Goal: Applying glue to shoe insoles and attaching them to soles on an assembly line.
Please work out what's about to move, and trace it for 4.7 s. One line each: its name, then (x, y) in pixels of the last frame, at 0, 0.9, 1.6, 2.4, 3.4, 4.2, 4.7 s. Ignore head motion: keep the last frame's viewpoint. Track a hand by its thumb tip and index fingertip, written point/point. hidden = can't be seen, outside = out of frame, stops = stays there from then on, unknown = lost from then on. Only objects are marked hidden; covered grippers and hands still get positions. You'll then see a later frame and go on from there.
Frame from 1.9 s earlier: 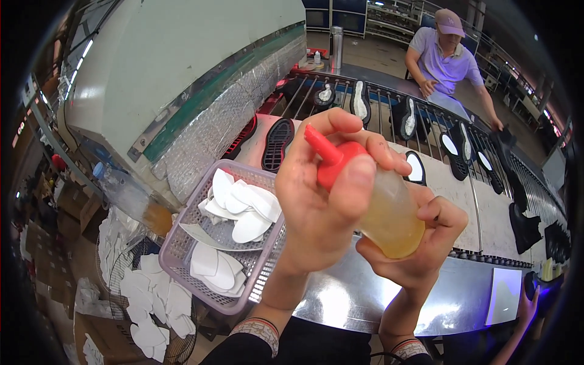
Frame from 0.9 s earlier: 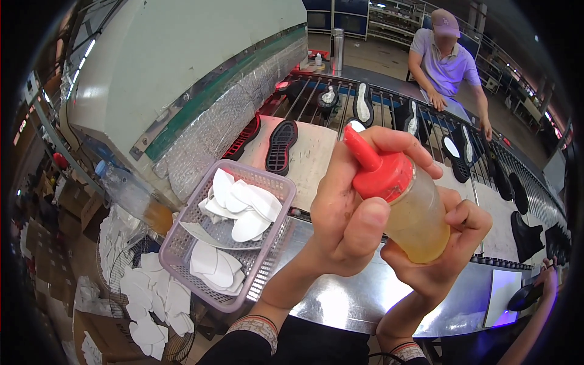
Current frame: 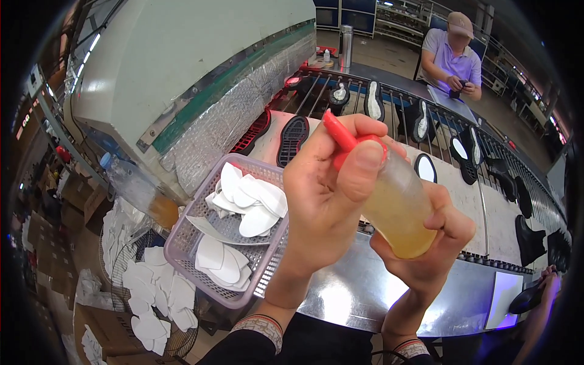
glue squeeze bottle with red nozzle: (391, 194) (432, 206) (437, 206) (439, 206) (460, 195) (484, 223) (472, 212)
left hand: (373, 152)/(380, 129) (430, 216)/(414, 140) (420, 211)/(421, 144) (413, 205)/(413, 145) (431, 182)/(436, 159) (437, 186)/(439, 166) (427, 192)/(441, 174)
right hand: (370, 228)/(421, 223) (425, 221)/(465, 214) (428, 223)/(468, 213) (440, 235)/(470, 211) (450, 224)/(487, 208) (472, 271)/(466, 172) (473, 277)/(436, 202)

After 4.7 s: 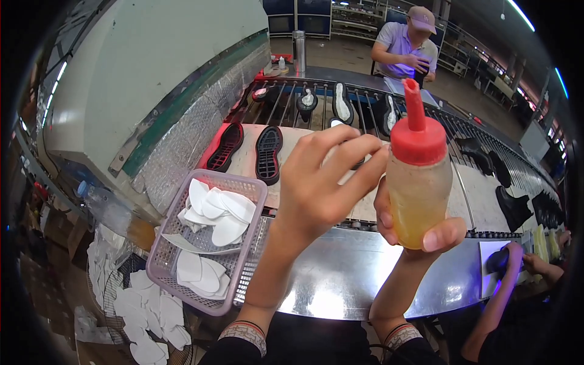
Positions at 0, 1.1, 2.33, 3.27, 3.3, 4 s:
glue squeeze bottle with red nozzle: (419, 181) (456, 170) (489, 176) (497, 184) (498, 183) (479, 173)
left hand: (370, 171)/(378, 150) (348, 158)/(360, 152) (343, 149)/(338, 152) (324, 140)/(330, 132) (323, 139)/(328, 131) (319, 162)/(310, 144)
right hand: (436, 245)/(379, 179) (474, 219)/(395, 148) (491, 223)/(461, 146) (495, 233)/(473, 148) (495, 233)/(473, 148) (469, 213)/(461, 145)

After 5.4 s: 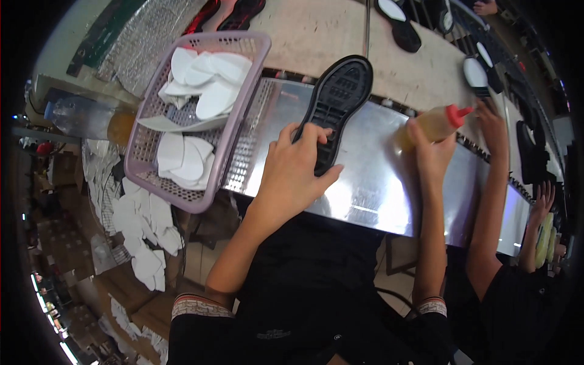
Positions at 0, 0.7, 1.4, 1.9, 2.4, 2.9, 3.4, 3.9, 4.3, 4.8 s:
black rubber shoe sole: (334, 109) (329, 110) (331, 119) (331, 117) (332, 117) (331, 118) (329, 115) (325, 122) (326, 128) (326, 122)
left hand: (333, 162)/(320, 136) (337, 154)/(351, 146) (333, 134)/(343, 131) (324, 141)/(340, 138) (330, 151)/(335, 137) (333, 170)/(333, 145) (333, 151)/(337, 150) (322, 161)/(324, 161) (311, 185)/(311, 186) (339, 184)/(326, 163)

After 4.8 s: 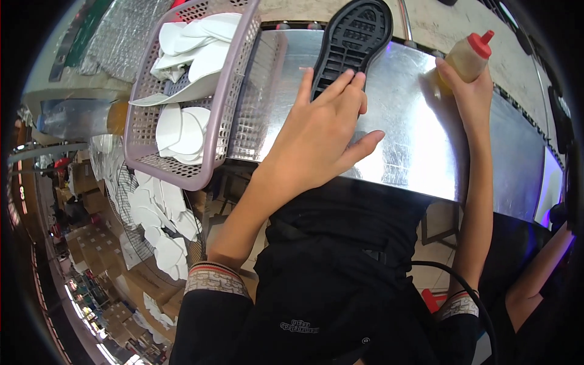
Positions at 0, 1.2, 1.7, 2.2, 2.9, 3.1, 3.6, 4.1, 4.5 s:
glue squeeze bottle with red nozzle: (464, 61) (469, 67) (465, 70) (466, 73) (447, 60) (450, 47) (478, 36) (427, 8) outside
white half insole pad: (169, 127) (169, 127) (169, 132) (153, 132) (369, 31) (374, 25) (338, 33) (374, 62) (387, 101)
left hand: (372, 133)/(351, 108) outside (175, 130)/(154, 137) (157, 139)/(141, 140) (361, 37)/(345, 19) (360, 34)/(361, 20) (317, 5)/(347, 5) (341, 20)/(389, 20) (342, 42)/(407, 43)
right hand: (440, 64)/(457, 53) (449, 63)/(460, 56) (443, 71)/(460, 60) (446, 75)/(469, 64) (442, 80)/(457, 53) (452, 69)/(462, 45) unknown

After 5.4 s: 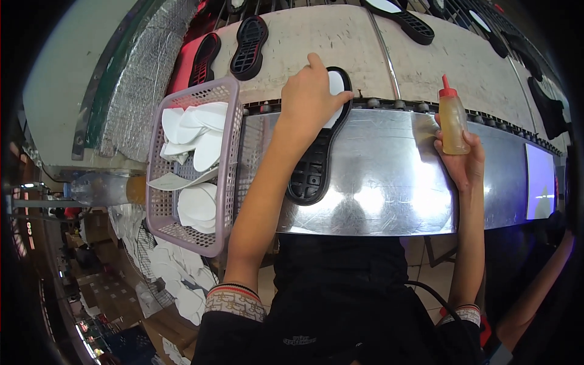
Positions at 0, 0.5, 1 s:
left hand: (348, 95)/(315, 71) (331, 109)/(325, 84) (325, 119)/(322, 93)
right hand: (466, 133)/(443, 112) (458, 131)/(445, 112) (446, 129)/(452, 103)

